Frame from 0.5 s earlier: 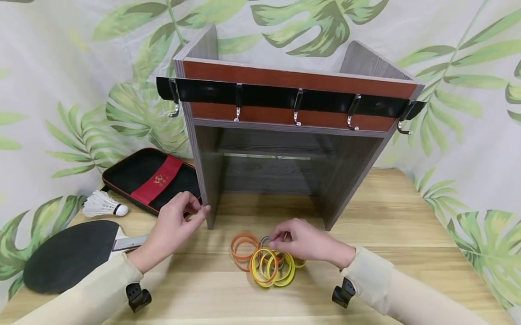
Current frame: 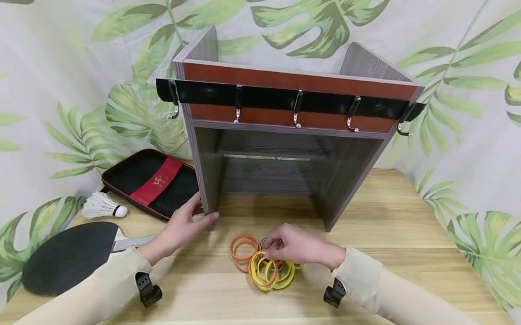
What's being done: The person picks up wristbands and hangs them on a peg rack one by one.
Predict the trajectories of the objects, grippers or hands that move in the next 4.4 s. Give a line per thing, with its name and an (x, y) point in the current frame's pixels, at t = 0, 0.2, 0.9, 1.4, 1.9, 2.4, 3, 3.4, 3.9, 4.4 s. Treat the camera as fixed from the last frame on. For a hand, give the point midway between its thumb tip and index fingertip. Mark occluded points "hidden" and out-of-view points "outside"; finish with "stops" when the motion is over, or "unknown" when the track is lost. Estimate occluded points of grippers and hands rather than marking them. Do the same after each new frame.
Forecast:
orange wristband: (264, 269) (264, 269) (264, 269) (249, 258) (225, 230) (205, 192) (176, 137) (178, 130) (180, 134) (178, 134)
right hand: (256, 252) (256, 253) (257, 251) (249, 246) (233, 220) (219, 188) (195, 149) (193, 146) (193, 154) (210, 188)

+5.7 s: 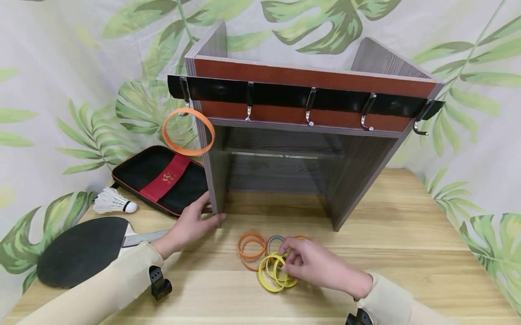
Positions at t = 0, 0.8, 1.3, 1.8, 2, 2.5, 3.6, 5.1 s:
yellow wristband: (273, 274) (270, 273) (258, 239) (246, 175) (243, 153) (251, 132) (247, 135) (247, 135)
right hand: (270, 262) (272, 259) (264, 229) (257, 174) (258, 159) (262, 145) (268, 214) (279, 251)

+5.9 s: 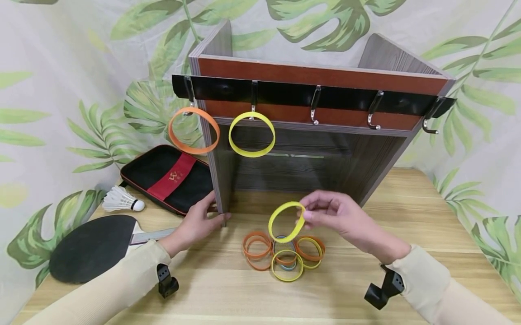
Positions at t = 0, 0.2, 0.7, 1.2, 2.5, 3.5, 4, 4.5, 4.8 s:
yellow wristband: (287, 222) (291, 199) (308, 150) (311, 134) (308, 138) stops
yellow wristband: (287, 265) (287, 265) (287, 265) (287, 265) (287, 265) (287, 265) (289, 265) (287, 265) (293, 250)
right hand: (291, 212) (297, 195) (315, 157) (319, 145) (309, 164) (279, 250) (279, 253) (282, 251) (292, 237)

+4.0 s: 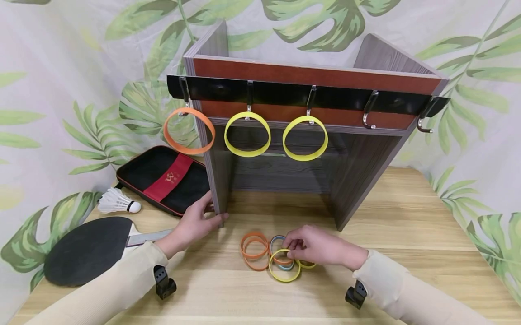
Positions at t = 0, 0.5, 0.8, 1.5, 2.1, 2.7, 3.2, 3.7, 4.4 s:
yellow wristband: (285, 265) (284, 265) (289, 250) (336, 180) (359, 140) stops
right hand: (276, 253) (279, 252) (290, 237) (341, 176) (363, 147) (352, 155) (321, 188) (308, 231) (307, 244)

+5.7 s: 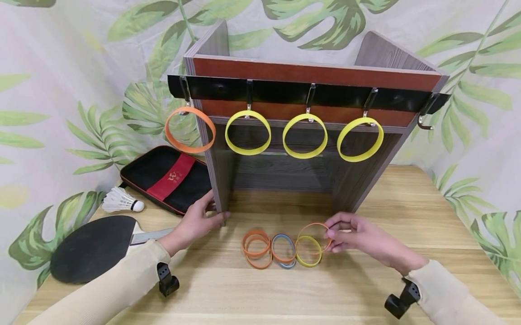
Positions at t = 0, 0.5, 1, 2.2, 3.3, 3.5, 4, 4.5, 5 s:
orange wristband: (315, 238) (340, 215) (402, 162) (412, 143) stops
right hand: (316, 232) (347, 209) (410, 163) (405, 162) (274, 225) (262, 225) (248, 234) (248, 230) (249, 228)

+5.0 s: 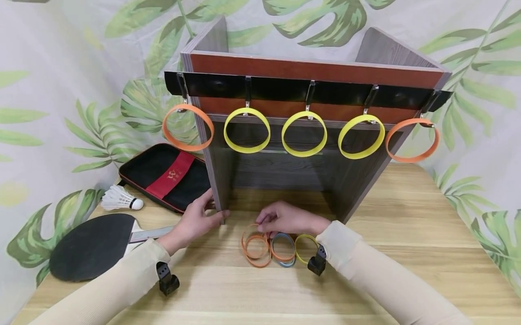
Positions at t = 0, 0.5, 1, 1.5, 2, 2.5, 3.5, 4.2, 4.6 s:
orange wristband: (255, 241) (223, 232) (187, 185) (179, 131) (185, 124) (187, 129) stops
right hand: (249, 227) (227, 221) (204, 182) (196, 144) (196, 139) (196, 144) (227, 206) (244, 236) (244, 236)

